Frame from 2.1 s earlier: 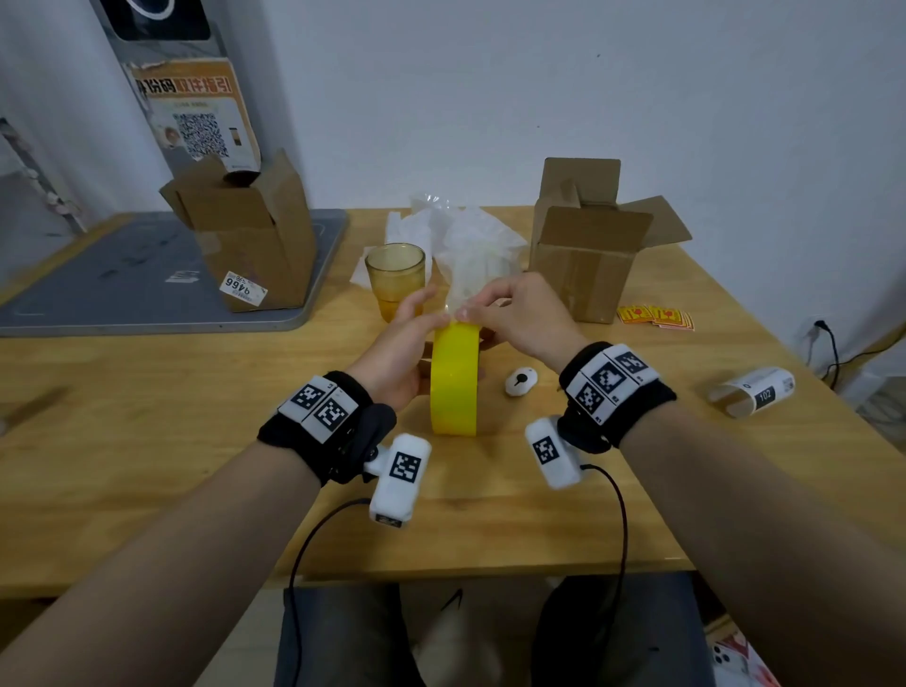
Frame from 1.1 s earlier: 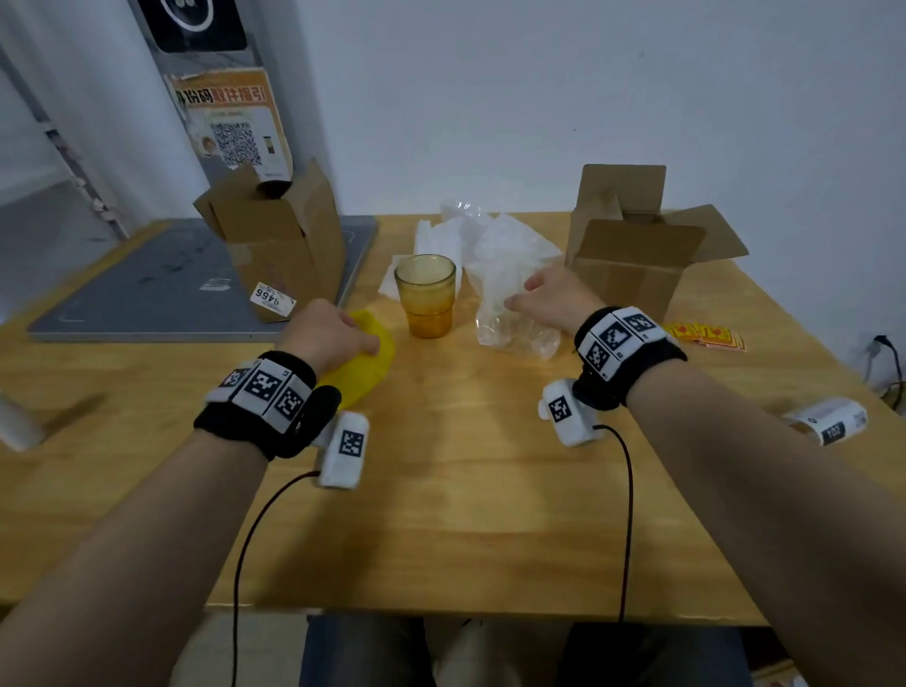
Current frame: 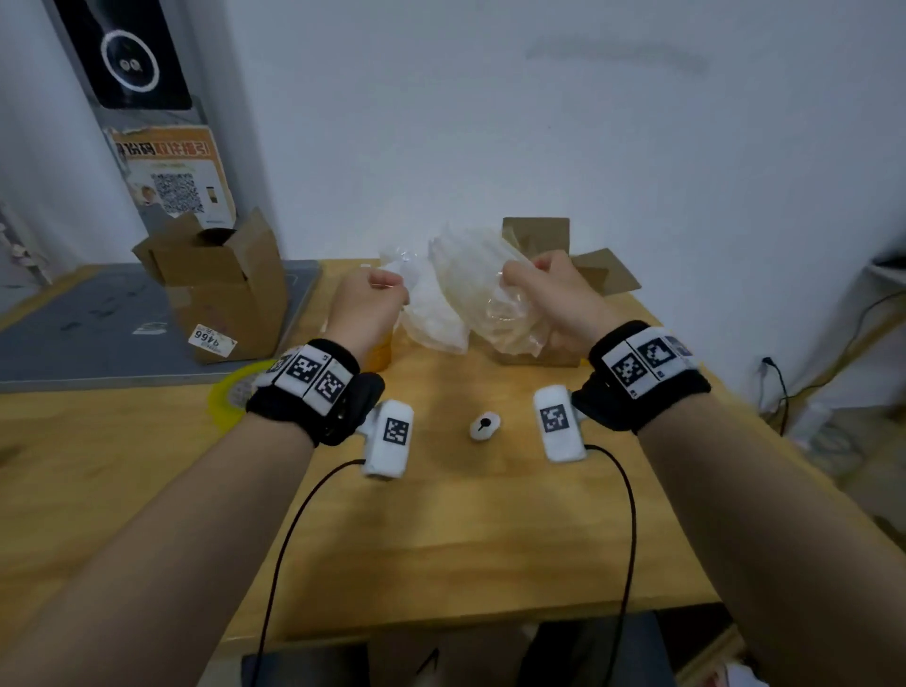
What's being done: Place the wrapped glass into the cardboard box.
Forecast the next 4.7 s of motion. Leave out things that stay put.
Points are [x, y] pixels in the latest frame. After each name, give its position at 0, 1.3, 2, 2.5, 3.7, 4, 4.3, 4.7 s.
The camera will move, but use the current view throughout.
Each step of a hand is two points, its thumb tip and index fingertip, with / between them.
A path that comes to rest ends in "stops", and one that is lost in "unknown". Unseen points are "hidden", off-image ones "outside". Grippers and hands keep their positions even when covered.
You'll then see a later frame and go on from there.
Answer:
glass wrapped in bubble wrap: [490, 290] [575, 229] [526, 296] [529, 300] [529, 303] [525, 305] [523, 308] [530, 306]
small cardboard box with printed characters: [559, 283] [534, 306] [526, 310] [530, 313] [525, 319] stops
left hand: [402, 293]/[405, 281] [501, 266]/[527, 267] [473, 301]/[496, 295] [478, 305]/[500, 296] [493, 295]/[503, 302] [505, 298]/[504, 313] [527, 279]/[533, 259] [522, 288]/[512, 313]
right hand: [504, 276]/[525, 275] [584, 212]/[595, 227] [519, 307]/[528, 285] [536, 290]/[553, 320] [522, 340]/[545, 328] stops

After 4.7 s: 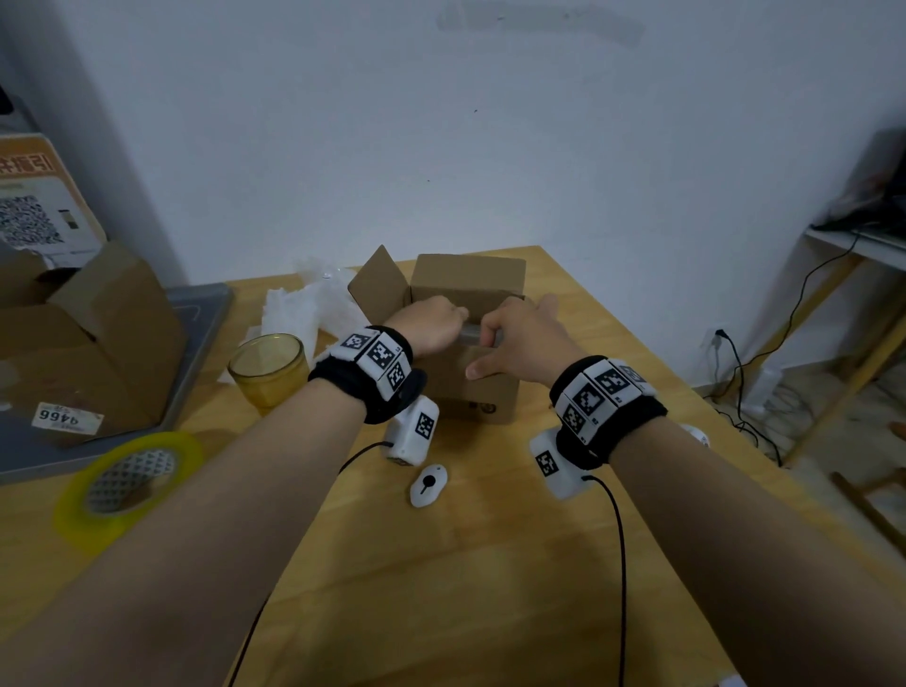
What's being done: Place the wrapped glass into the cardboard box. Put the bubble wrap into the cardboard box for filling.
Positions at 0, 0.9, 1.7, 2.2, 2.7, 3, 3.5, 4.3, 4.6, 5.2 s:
glass wrapped in bubble wrap: [469, 333] hidden hidden hidden [449, 322] [449, 322] hidden hidden hidden hidden
small cardboard box with printed characters: [462, 354] [448, 335] stops
bubble wrap sheet: [290, 312] [290, 312] [284, 309] [237, 183] [426, 186] [451, 279] [448, 319] [430, 318] [450, 329] [436, 317]
left hand: [458, 310]/[451, 338] [249, 276]/[269, 275] [269, 327]/[278, 338] [191, 196]/[204, 180] [370, 194]/[368, 172] [446, 247]/[447, 210] [436, 304]/[426, 323] [417, 265]/[417, 291] [458, 287]/[434, 334] [356, 220]/[372, 264]
right hand: [461, 375]/[486, 359] [339, 288]/[337, 300] [247, 271]/[265, 314] [261, 199]/[262, 187] [438, 214]/[445, 181] [466, 270]/[453, 256] [475, 312]/[465, 326] [449, 280]/[469, 339] [445, 269]/[463, 325] [407, 205]/[409, 258]

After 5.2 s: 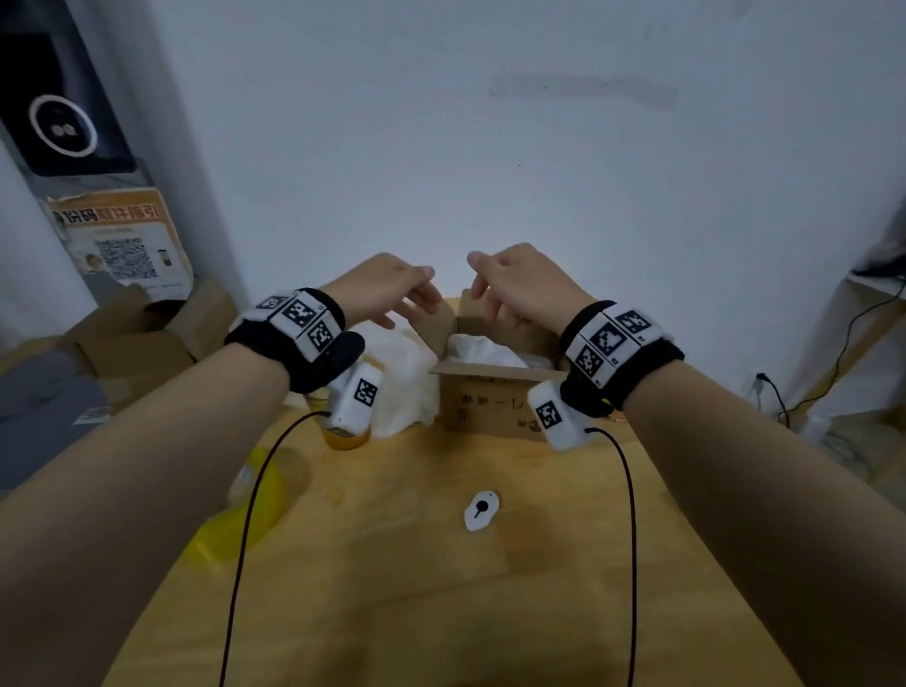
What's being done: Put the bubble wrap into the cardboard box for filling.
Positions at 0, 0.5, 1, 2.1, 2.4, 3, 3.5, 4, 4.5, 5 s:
bubble wrap sheet: [405, 380] [405, 380] [375, 368] [506, 236] [520, 264] [515, 323] [503, 335] [504, 346] stops
left hand: [429, 265]/[439, 302] [304, 324]/[318, 342] [303, 311]/[321, 323] [460, 220]/[459, 235] [454, 272]/[478, 267] [475, 320]/[466, 322] [513, 274]/[507, 297] [509, 264]/[478, 323] [515, 277]/[482, 341] [504, 270]/[494, 292]
right hand: [476, 253]/[474, 297] [377, 403]/[392, 416] [390, 382]/[401, 389] [557, 237]/[570, 248] [574, 274]/[568, 251] [514, 289]/[514, 296] [514, 317]/[526, 338] [508, 281]/[515, 339] [500, 277]/[512, 343] [506, 288]/[515, 310]

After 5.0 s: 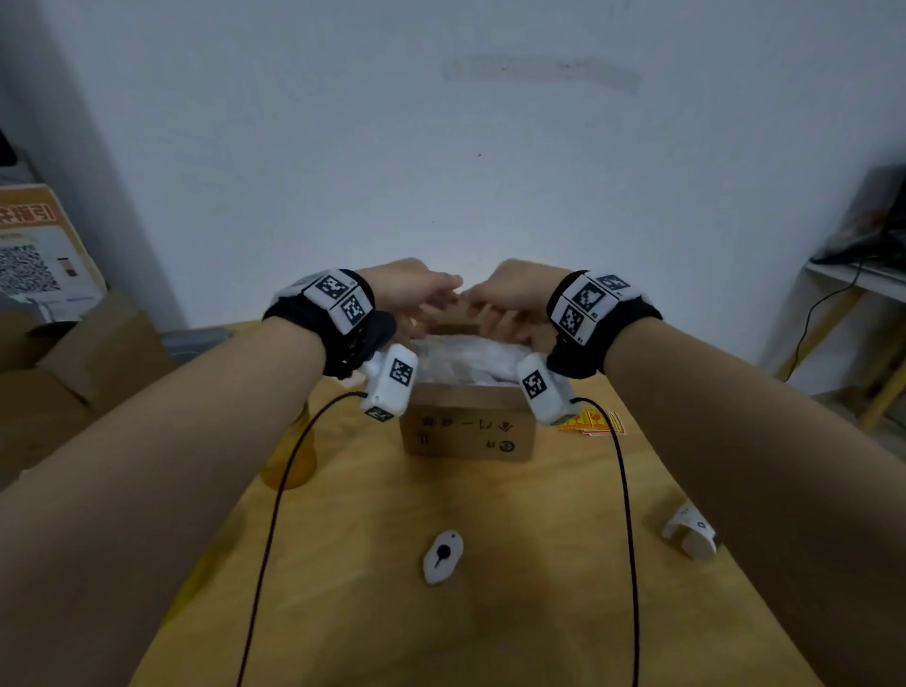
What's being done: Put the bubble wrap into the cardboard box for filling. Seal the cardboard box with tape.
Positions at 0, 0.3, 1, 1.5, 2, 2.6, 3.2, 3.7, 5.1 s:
yellow tape roll: [198, 574] [198, 574] [198, 574] [198, 574] [198, 574] [198, 574] [198, 574] [198, 574] [129, 547]
small cardboard box with printed characters: [470, 398] [470, 398] [469, 394] [442, 436] [409, 478] [422, 454] [424, 493] [428, 467] [415, 498]
left hand: [460, 277]/[451, 301] [397, 286]/[370, 288] [410, 379]/[427, 358] [382, 389]/[383, 435] [341, 424]/[328, 441] [352, 426]/[342, 425] [365, 454]/[347, 440] [373, 446]/[326, 364] [198, 589]/[172, 540]
right hand: [464, 297]/[475, 321] [537, 277]/[558, 299] [551, 323]/[512, 354] [541, 330]/[501, 361] [465, 409]/[481, 378] [477, 422]/[479, 399] [469, 444]/[502, 387] [465, 428]/[491, 375] [434, 455]/[428, 430]

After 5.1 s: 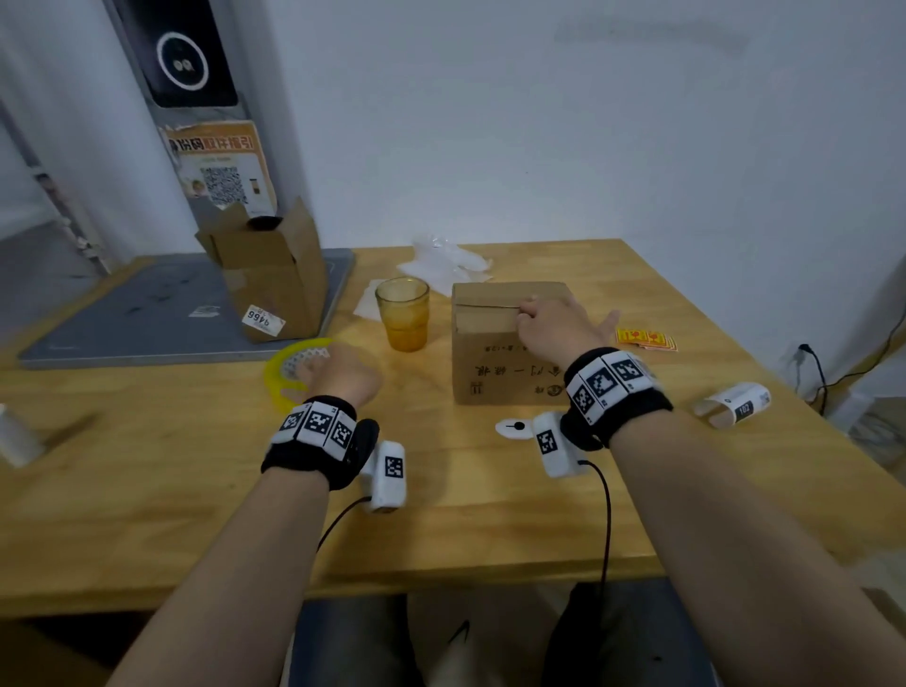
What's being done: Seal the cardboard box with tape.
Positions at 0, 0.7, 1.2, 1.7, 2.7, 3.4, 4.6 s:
yellow tape roll: [302, 374] [361, 350] [505, 249] [508, 251] [528, 263] [518, 246] [543, 260]
small cardboard box with printed characters: [510, 343] [509, 342] [532, 337] stops
left hand: [364, 381]/[343, 356] [376, 327]/[352, 330] [501, 231]/[504, 246] [493, 222]/[508, 245] [480, 263]/[486, 266] [462, 271]/[460, 274] [475, 275]/[473, 283]
right hand: [527, 315]/[520, 306] [525, 315]/[520, 303] [515, 324]/[560, 258] [509, 294]/[514, 274] [550, 213]/[540, 240] [545, 257]/[552, 231] [558, 268]/[572, 266]

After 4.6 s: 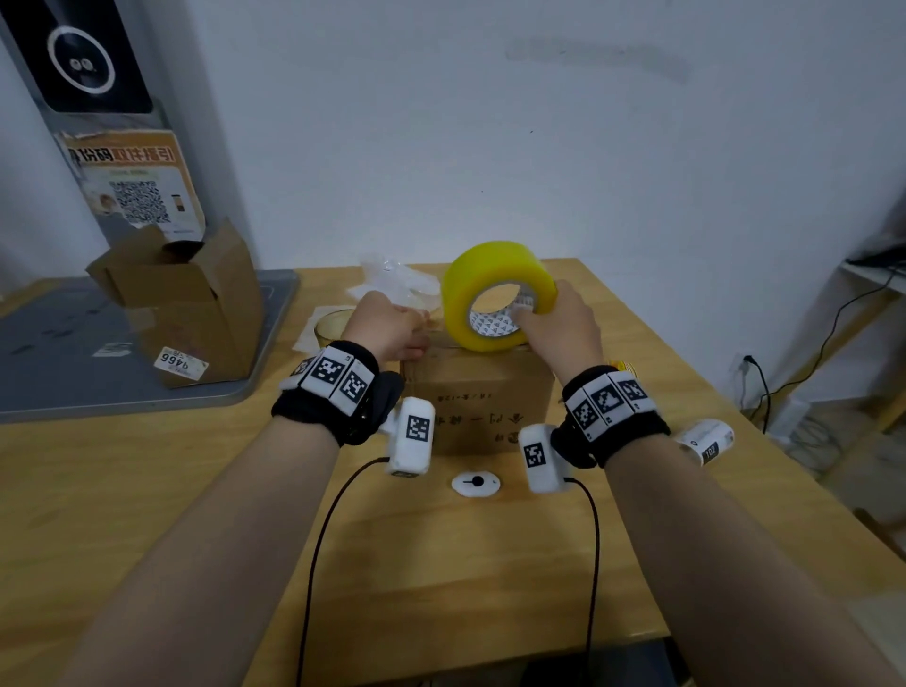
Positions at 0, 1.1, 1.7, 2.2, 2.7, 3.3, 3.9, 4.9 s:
yellow tape roll: [498, 296] [511, 298] [521, 298] [531, 296] [540, 296] stops
left hand: [424, 313]/[423, 322] [412, 333]/[413, 338] [387, 341]/[387, 347] [391, 343]/[392, 348] [365, 359]/[356, 369] [372, 368]/[370, 372] [414, 384]/[421, 407] [452, 361]/[453, 365]
right hand: [515, 303]/[530, 301] [530, 296]/[539, 283] [530, 307]/[552, 294] [557, 287]/[570, 274] [554, 300]/[565, 290] [565, 291]/[571, 287] [561, 297]/[579, 287] [561, 304]/[576, 293]

